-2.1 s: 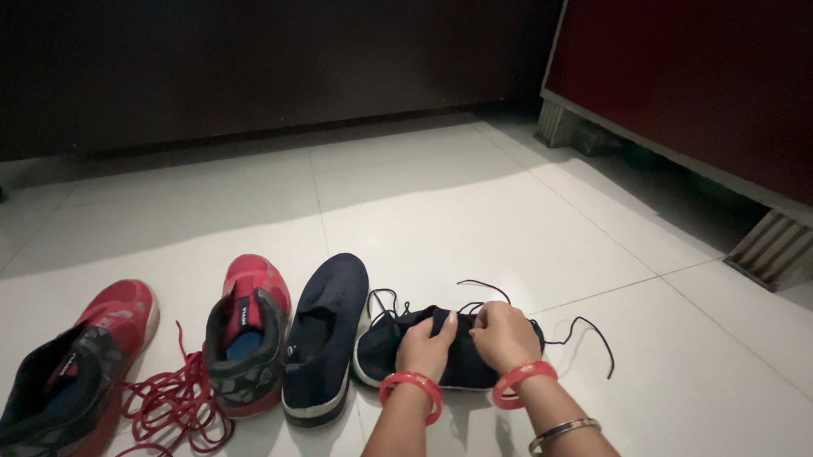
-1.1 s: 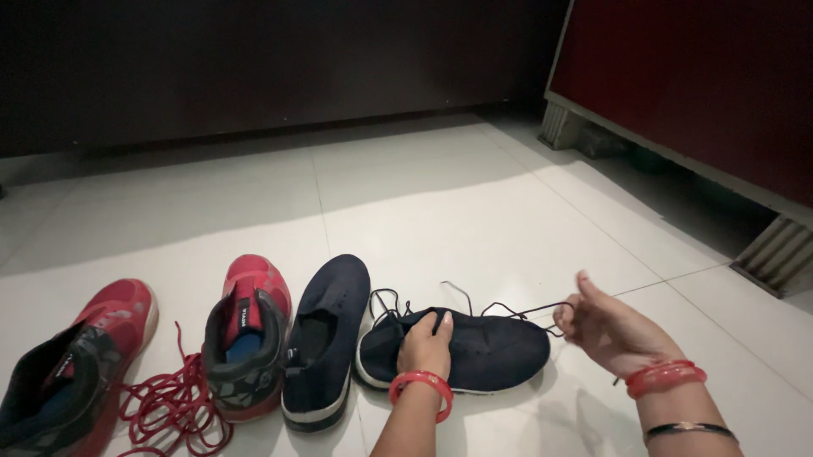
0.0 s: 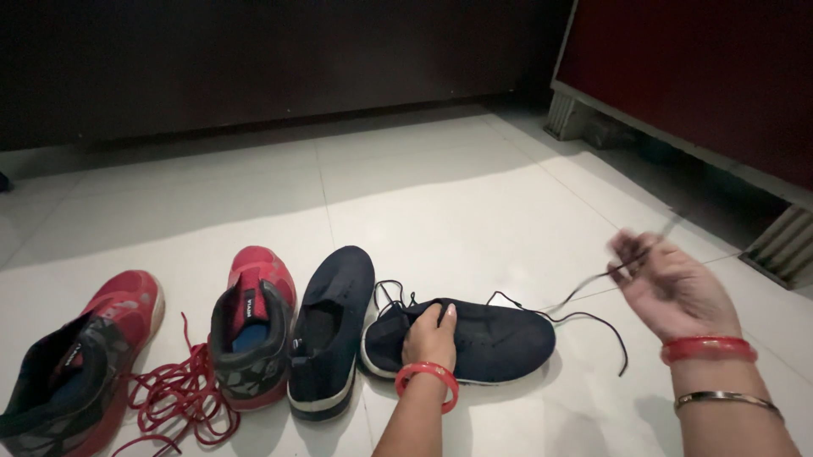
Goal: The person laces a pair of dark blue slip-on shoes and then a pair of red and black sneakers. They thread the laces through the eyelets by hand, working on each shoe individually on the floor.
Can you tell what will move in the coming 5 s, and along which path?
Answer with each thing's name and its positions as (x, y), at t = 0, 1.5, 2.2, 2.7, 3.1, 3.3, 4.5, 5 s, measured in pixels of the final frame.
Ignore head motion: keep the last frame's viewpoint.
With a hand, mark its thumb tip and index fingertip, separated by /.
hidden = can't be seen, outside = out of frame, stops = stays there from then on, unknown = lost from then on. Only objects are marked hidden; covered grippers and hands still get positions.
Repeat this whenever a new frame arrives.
black shoelace: (578, 298) (530, 343) (538, 344) (546, 353) (536, 336) (526, 339) (544, 345) (558, 358)
left hand: (451, 308)/(443, 316) (466, 307)/(457, 316) (463, 307)/(454, 313) (464, 309)/(456, 315) (468, 310)/(457, 315) (473, 312)/(459, 318) (459, 310)/(449, 318) (460, 305)/(453, 315)
right hand: (644, 269)/(651, 251) (489, 323)/(502, 336) (523, 297)/(521, 320) (585, 305)/(580, 298) (498, 322)/(499, 319) (504, 314)/(501, 309) (532, 265)/(531, 273) (499, 337)/(515, 335)

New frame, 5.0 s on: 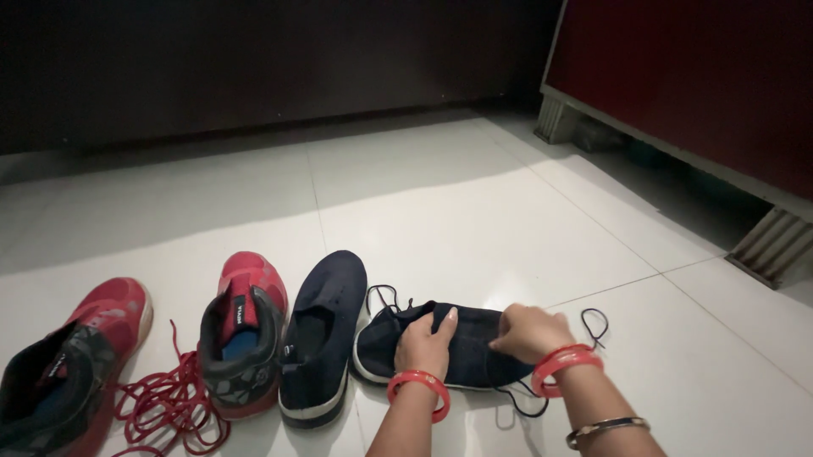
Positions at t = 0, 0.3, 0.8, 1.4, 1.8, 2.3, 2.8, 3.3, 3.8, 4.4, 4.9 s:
dark blue shoe: (457, 345) (456, 345) (459, 344) (456, 345) (456, 343) (455, 343) (450, 338) (444, 340) (439, 267) (512, 294) (513, 334)
dark blue shoe: (321, 338) (321, 338) (321, 338) (321, 338) (321, 338) (321, 338) (321, 338) (321, 338) (321, 338) (321, 338) (313, 318)
black shoelace: (553, 362) (530, 322) (541, 363) (539, 352) (548, 374) (559, 367) (553, 361) (539, 383) (461, 373) (382, 363) (382, 363)
left hand: (454, 310)/(446, 320) (452, 311)/(443, 322) (453, 311)/(445, 321) (449, 312)/(442, 320) (449, 313)/(442, 323) (449, 313)/(442, 320) (441, 313)/(431, 316) (446, 308)/(433, 322) (410, 250)/(416, 254) (511, 216)/(511, 258) (353, 343)/(338, 323)
right hand: (493, 342)/(509, 340) (534, 301)/(533, 287) (514, 325)/(513, 312) (530, 294)/(523, 286) (562, 305)/(556, 293) (497, 341)/(504, 335) (576, 262)/(573, 270) (532, 389)/(542, 319) (483, 369)/(487, 340) (510, 326)/(546, 277) (532, 311)/(542, 302)

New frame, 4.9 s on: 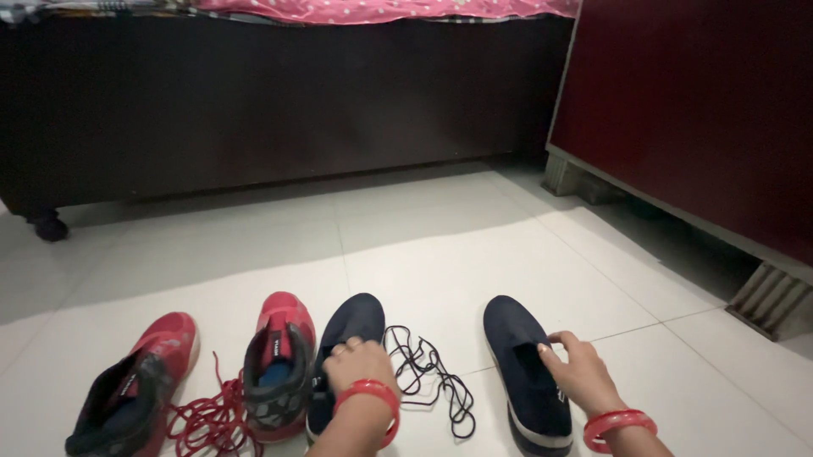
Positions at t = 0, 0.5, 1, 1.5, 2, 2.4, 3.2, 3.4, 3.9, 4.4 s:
dark blue shoe: (527, 372) (530, 368) (530, 368) (534, 367) (534, 363) (532, 361) (440, 342) (440, 342) (440, 342) (421, 380)
dark blue shoe: (347, 353) (346, 343) (355, 346) (370, 362) (383, 367) (383, 367) (383, 367) (383, 367) (380, 362) (372, 376)
black shoelace: (450, 394) (407, 375) (443, 393) (469, 408) (474, 404) (475, 405) (534, 307) (563, 343) (593, 413) (593, 413)
black shoelace: (409, 361) (409, 361) (440, 385) (458, 403) (459, 387) (465, 393) (534, 307) (563, 343) (593, 413) (593, 413)
left hand: (381, 377)/(366, 358) (352, 355)/(362, 349) (365, 373)/(376, 361) (387, 406)/(396, 393) (475, 425)/(471, 383) (471, 405)/(475, 397) (514, 302)/(522, 296) (545, 376)/(551, 319) (409, 416)/(405, 408) (399, 445)/(403, 424)
right hand: (544, 350)/(554, 342) (454, 429)/(430, 362) (469, 419)/(443, 390) (540, 421)/(553, 371) (546, 432)/(550, 370) (557, 409)/(564, 366) (529, 341)/(527, 314) (560, 323)/(549, 317) (461, 399)/(469, 350) (427, 429)/(414, 401)

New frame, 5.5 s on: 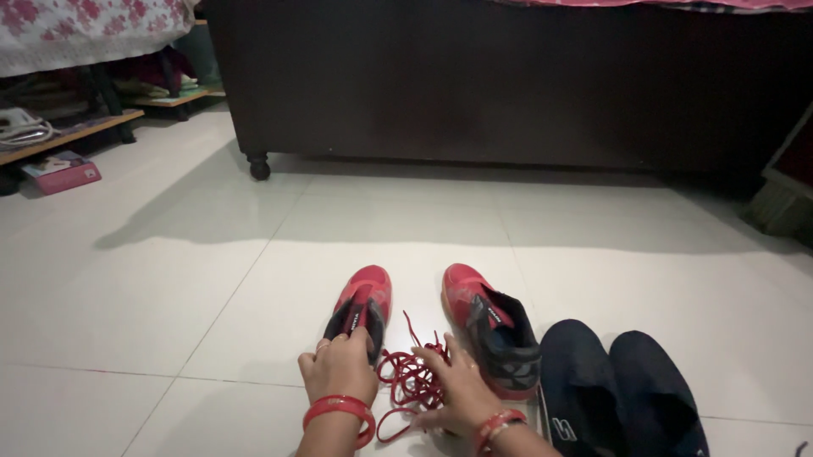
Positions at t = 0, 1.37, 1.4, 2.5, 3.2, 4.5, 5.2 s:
dark blue shoe: (581, 387) (581, 387) (581, 387) (577, 379) (630, 381) (644, 388) (644, 388)
red and black sneaker: (356, 322) (359, 327) (360, 328) (358, 341) (357, 335) (401, 324) (398, 331)
red and black sneaker: (490, 331) (445, 364) (438, 364) (422, 387) (422, 387) (422, 387) (427, 395)
red shoelaces: (414, 378) (455, 367) (451, 372) (571, 336) stops
left hand: (360, 366)/(366, 350) (371, 371)/(375, 373) (370, 372)/(374, 374) (353, 379)/(360, 374) (372, 403)/(353, 378) (384, 381)/(390, 350) (422, 379)/(392, 351)
right hand: (426, 416)/(416, 348) (479, 375)/(471, 364) (474, 380)/(465, 369) (560, 402)/(546, 357) (594, 415)/(582, 394) (491, 337)/(492, 312) (447, 370)/(449, 353)

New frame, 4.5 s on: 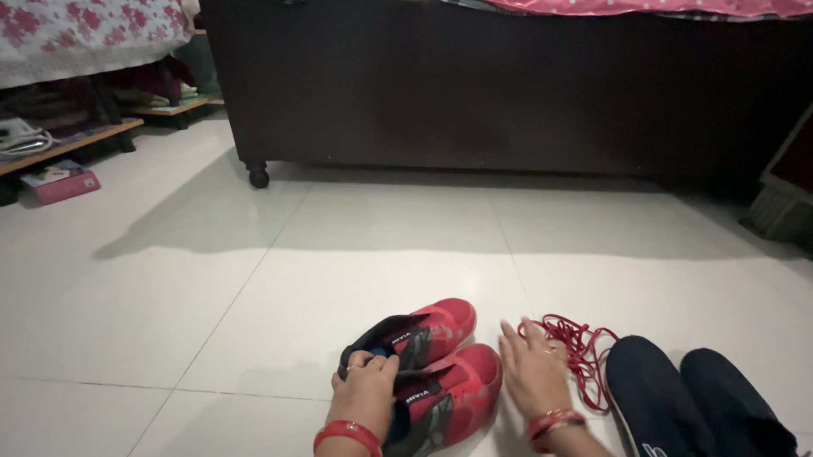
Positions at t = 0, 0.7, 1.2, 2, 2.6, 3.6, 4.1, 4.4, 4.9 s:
red and black sneaker: (409, 340) (405, 354) (404, 354) (399, 360) stops
red and black sneaker: (445, 401) (438, 416) (442, 407) (456, 400) (466, 369) (481, 350) (459, 391) (461, 397) (446, 403)
left hand: (389, 397)/(395, 365) (428, 395)/(397, 366) (379, 345)/(371, 361) (423, 370)/(425, 386) (464, 351)/(464, 362) (452, 329)/(460, 331) (433, 357)/(444, 366) (432, 338)/(432, 374) (430, 372)/(420, 374)
right hand: (497, 351)/(498, 325) (454, 385)/(455, 368) (439, 393)/(452, 363) (486, 370)/(481, 366) (504, 342)/(496, 313) (527, 327)/(510, 299) (532, 355)/(528, 331) (507, 339)/(510, 317) (467, 389)/(462, 357)

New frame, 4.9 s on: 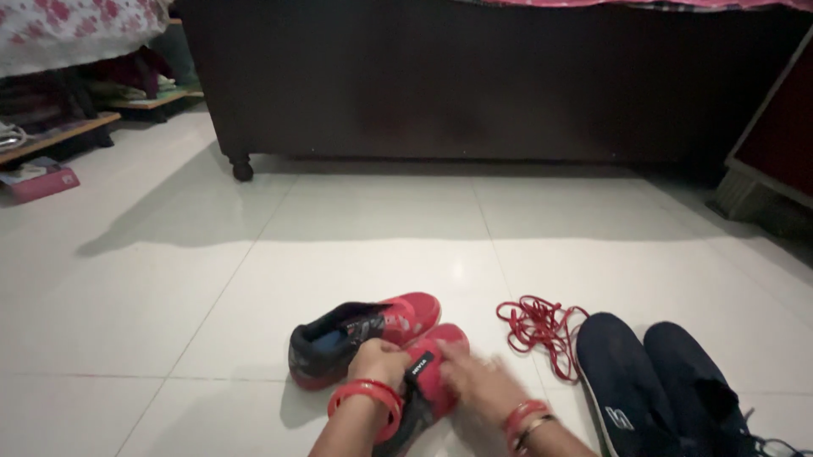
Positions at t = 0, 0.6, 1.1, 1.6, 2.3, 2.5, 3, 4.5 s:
red and black sneaker: (419, 385) (421, 389) (449, 389) (452, 391) (450, 385) (450, 386) (439, 384) (412, 384)
red shoelaces: (540, 328) (540, 328) (540, 328) (540, 328) (540, 328) (540, 328) (540, 328) (526, 349)
left hand: (410, 356)/(401, 359) (394, 398)/(381, 372) (429, 367)/(413, 373) (422, 368)/(418, 365) (448, 371)/(418, 376) (444, 391)/(426, 391) (440, 373)/(424, 365) (416, 359)/(422, 319)
right hand: (447, 371)/(443, 341) (424, 400)/(420, 346) (467, 383)/(458, 362) (454, 392)/(447, 366) (451, 398)/(457, 377) (450, 398)/(464, 376) (465, 402)/(468, 356) (540, 362)/(530, 354)

